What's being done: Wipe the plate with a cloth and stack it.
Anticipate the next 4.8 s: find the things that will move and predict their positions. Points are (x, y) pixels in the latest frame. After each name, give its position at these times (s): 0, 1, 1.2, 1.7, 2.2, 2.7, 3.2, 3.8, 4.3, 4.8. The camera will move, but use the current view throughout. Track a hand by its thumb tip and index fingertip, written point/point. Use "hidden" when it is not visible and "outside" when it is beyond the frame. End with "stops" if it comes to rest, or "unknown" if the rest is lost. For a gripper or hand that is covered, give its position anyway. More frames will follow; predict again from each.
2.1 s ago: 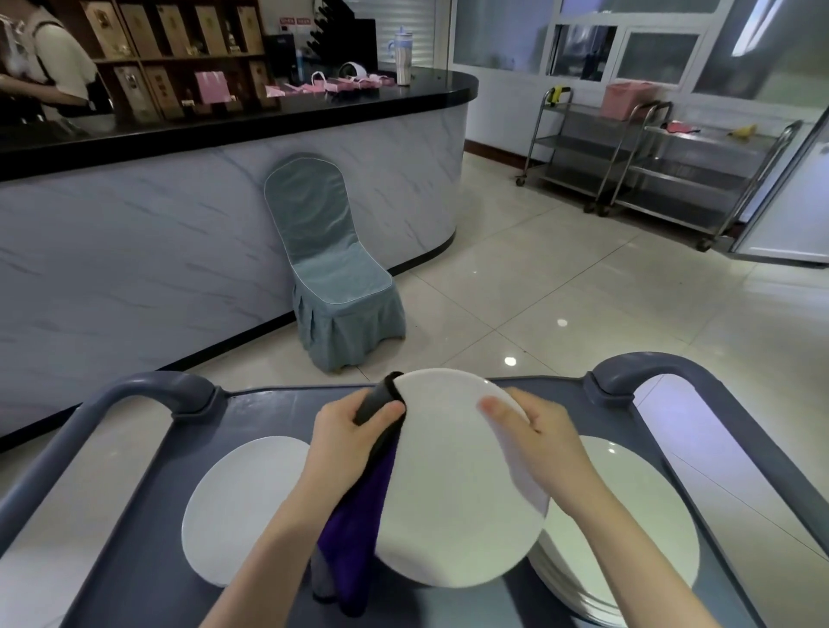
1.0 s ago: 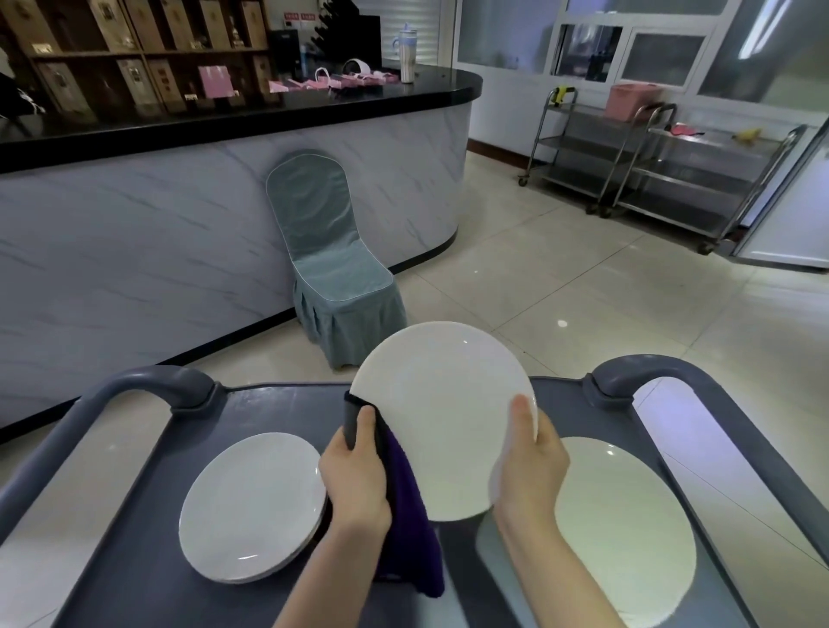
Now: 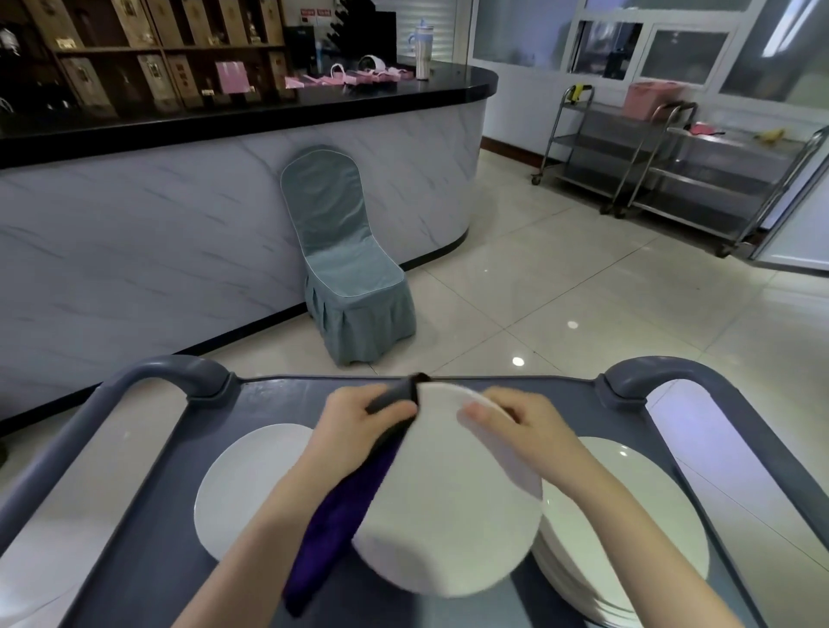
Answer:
white plate with a yellow mark underneath: (448, 492) (460, 516) (448, 422) (437, 422) (465, 424) (459, 351) (488, 453) (494, 438) (481, 406) (465, 358)
purple and gray cloth: (345, 511) (366, 501) (403, 509) (368, 491) (365, 482) (393, 458) (381, 515) (344, 482) (347, 488) (399, 469)
left hand: (412, 401)/(394, 421) (424, 422)/(408, 442) (380, 422)/(395, 434) (359, 389)/(371, 413) (453, 378)/(432, 331) (482, 437)/(487, 370) (410, 405)/(410, 357) (411, 450)/(403, 392) (421, 456)/(403, 393) (504, 421)/(520, 361)
right hand: (462, 407)/(477, 430) (459, 418)/(486, 444) (514, 391)/(506, 420) (449, 511)/(439, 456) (462, 389)/(453, 437) (497, 375)/(467, 378) (535, 386)/(503, 406) (565, 368)/(534, 375) (560, 366)/(529, 361) (530, 402)/(491, 398)

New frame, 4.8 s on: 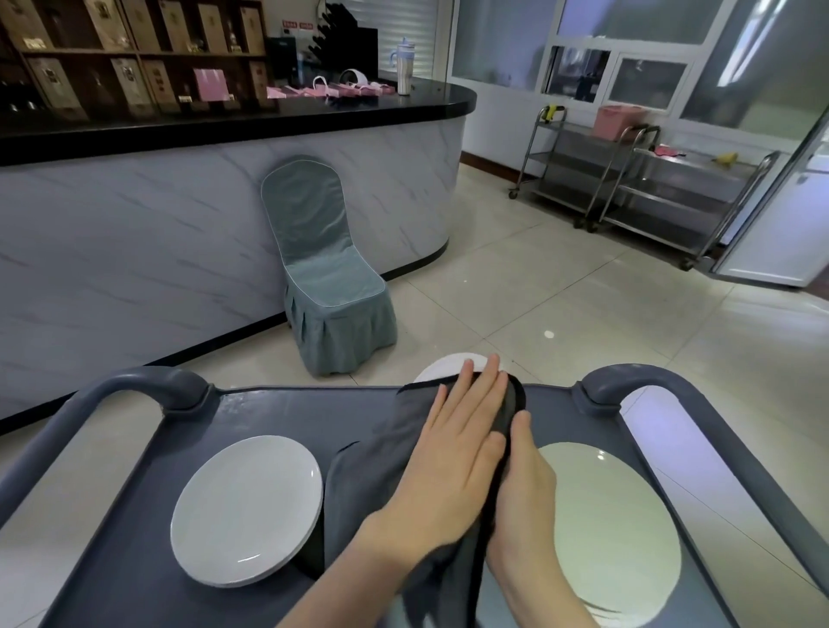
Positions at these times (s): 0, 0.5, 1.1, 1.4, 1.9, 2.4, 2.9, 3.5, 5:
white plate with a yellow mark underneath: (451, 366) (474, 406) (505, 459) (501, 403) (481, 454) (350, 483) (251, 504) stops
purple and gray cloth: (382, 479) (392, 467) (382, 483) (394, 499) (379, 513) (407, 512) stops
white plate: (604, 528) (604, 528) (604, 528) (604, 528) (604, 528) (604, 528) (604, 528) (604, 528) (559, 527)
left hand: (488, 427)/(503, 368) (486, 405)/(496, 351) (471, 449)/(465, 391) (484, 485)/(493, 417) (442, 489)/(449, 458) (284, 485)/(278, 470) (176, 528)/(173, 503) (170, 533)/(175, 504) (521, 514)/(523, 483)
right hand: (513, 408)/(476, 405) (496, 419)/(459, 432) (533, 412)/(496, 425) (554, 402)/(518, 419) (491, 426)/(492, 454) (327, 561)/(304, 532) (318, 505)/(316, 493) (313, 504)/(310, 483) (639, 560)/(657, 515)

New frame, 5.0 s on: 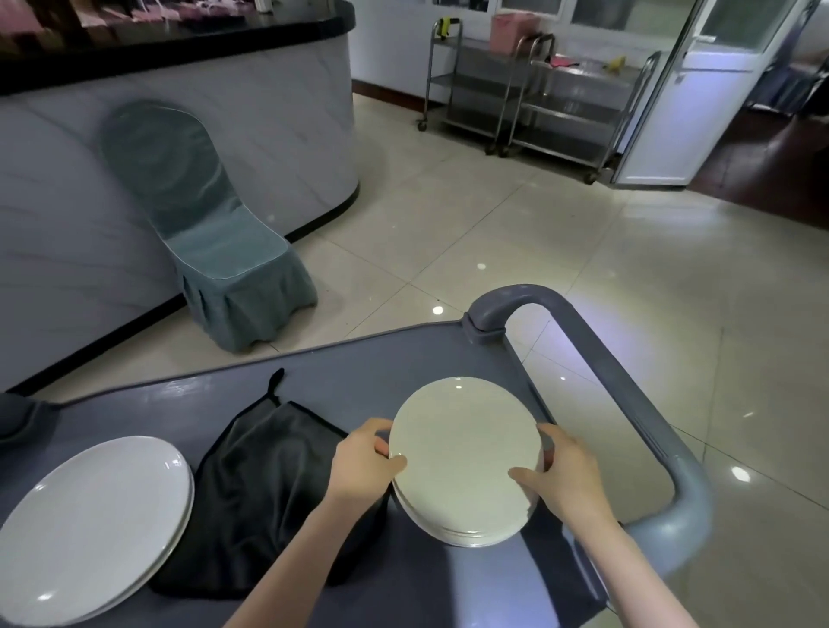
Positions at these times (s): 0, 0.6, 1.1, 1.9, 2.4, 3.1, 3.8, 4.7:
purple and gray cloth: (266, 492) (266, 492) (266, 492) (239, 507) (249, 514) (270, 487) (250, 442) (253, 439)
white plate: (465, 454) (446, 462) (353, 455) (368, 460) (375, 463) (374, 423) (398, 399) (382, 372)
left hand: (400, 461)/(401, 430) (356, 474)/(359, 442) (237, 482)/(239, 450) (262, 599)/(248, 570) (232, 552)/(216, 563) (273, 473)/(296, 458) (274, 510)/(315, 490) (319, 456)/(328, 401)
right hand: (513, 475)/(531, 429) (454, 451)/(467, 408) (365, 422)/(363, 420) (364, 426)/(353, 443) (375, 426)/(370, 451) (377, 415)/(379, 452) (387, 401)/(396, 451) (366, 388)/(347, 426)

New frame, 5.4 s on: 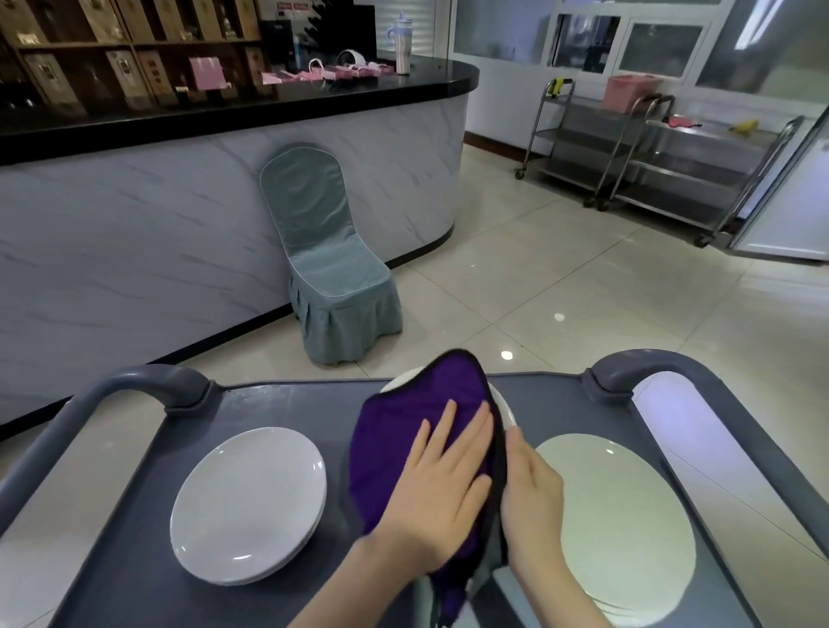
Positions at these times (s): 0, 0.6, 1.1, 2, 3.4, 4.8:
purple and gray cloth: (417, 453) (419, 449) (379, 461) (392, 527) (406, 535) (373, 549)
white plate: (500, 410) (424, 373) (486, 433) (483, 501) (452, 433) (464, 528)
left hand: (481, 473)/(489, 416) (484, 496)/(500, 430) (437, 496)/(454, 439) (438, 416)/(429, 427) (366, 415)/(383, 449) (407, 432)/(401, 460)
right hand: (514, 430)/(487, 457) (516, 420)/(488, 439) (549, 405)/(534, 449) (477, 419)/(475, 440) (526, 414)/(508, 439) (466, 431)/(507, 458)

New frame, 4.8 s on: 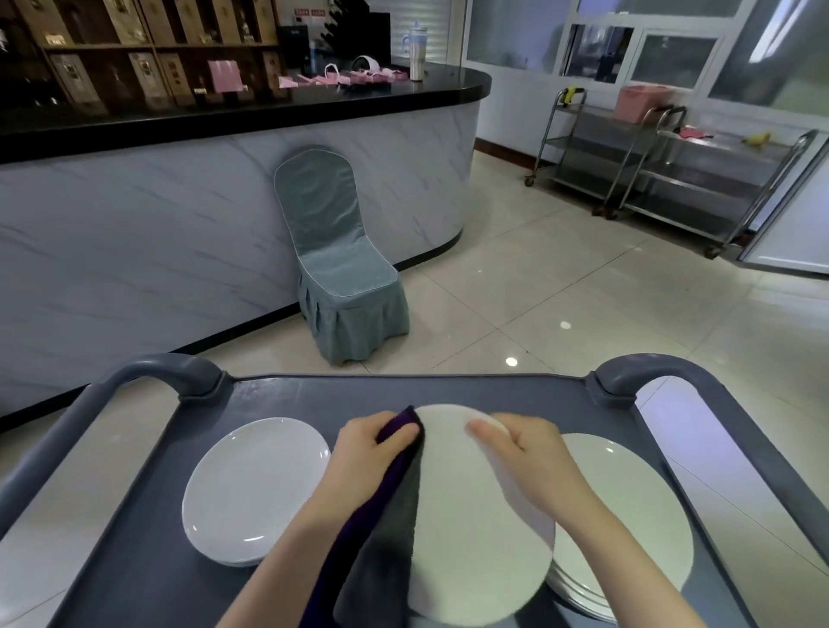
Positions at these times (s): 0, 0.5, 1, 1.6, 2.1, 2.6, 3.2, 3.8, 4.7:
purple and gray cloth: (378, 531) (407, 533) (357, 510) (376, 513) (352, 532) (409, 529) (355, 522) (365, 530) (379, 514)
white plate: (466, 514) (440, 432) (458, 486) (462, 449) (451, 517) (434, 430) (455, 512) (443, 470) (410, 413)
left hand: (413, 422)/(407, 448) (362, 420)/(381, 451) (399, 408)/(399, 436) (380, 410)/(379, 446) (416, 426)/(399, 443) (358, 430)/(380, 452) (417, 423)/(411, 446) (369, 410)/(374, 442) (335, 407)/(352, 431)
right hand: (470, 421)/(510, 448) (506, 416)/(486, 433) (469, 399)/(503, 431) (494, 376)/(524, 414) (452, 428)/(493, 456) (501, 422)/(478, 430) (447, 421)/(493, 443) (471, 402)/(471, 412) (460, 462)/(485, 404)

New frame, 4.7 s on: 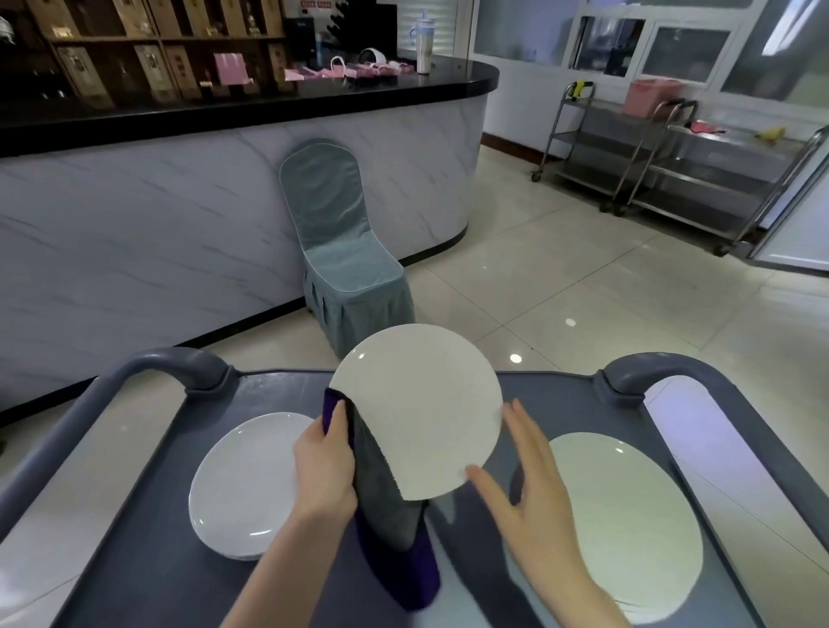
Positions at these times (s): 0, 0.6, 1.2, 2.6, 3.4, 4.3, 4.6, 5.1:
purple and gray cloth: (386, 511) (402, 485) (394, 443) (367, 451) (436, 435) (415, 455) (411, 453) (422, 449)
white plate: (417, 410) (446, 414) (476, 450) (484, 426) (478, 351) (508, 426) (512, 461) (517, 452)
left hand: (343, 404)/(359, 428) (404, 357)/(426, 365) (451, 400)/(445, 349) (420, 451)/(409, 394) (493, 454)/(503, 390) (474, 517)/(485, 431) (492, 430)/(498, 373) (484, 461)/(492, 399)
right hand: (469, 461)/(494, 403) (442, 439)/(417, 437) (489, 387)/(456, 415) (554, 380)/(525, 375) (527, 390)/(483, 398) (568, 387)/(525, 397) (526, 405)/(491, 410) (547, 404)/(506, 416)

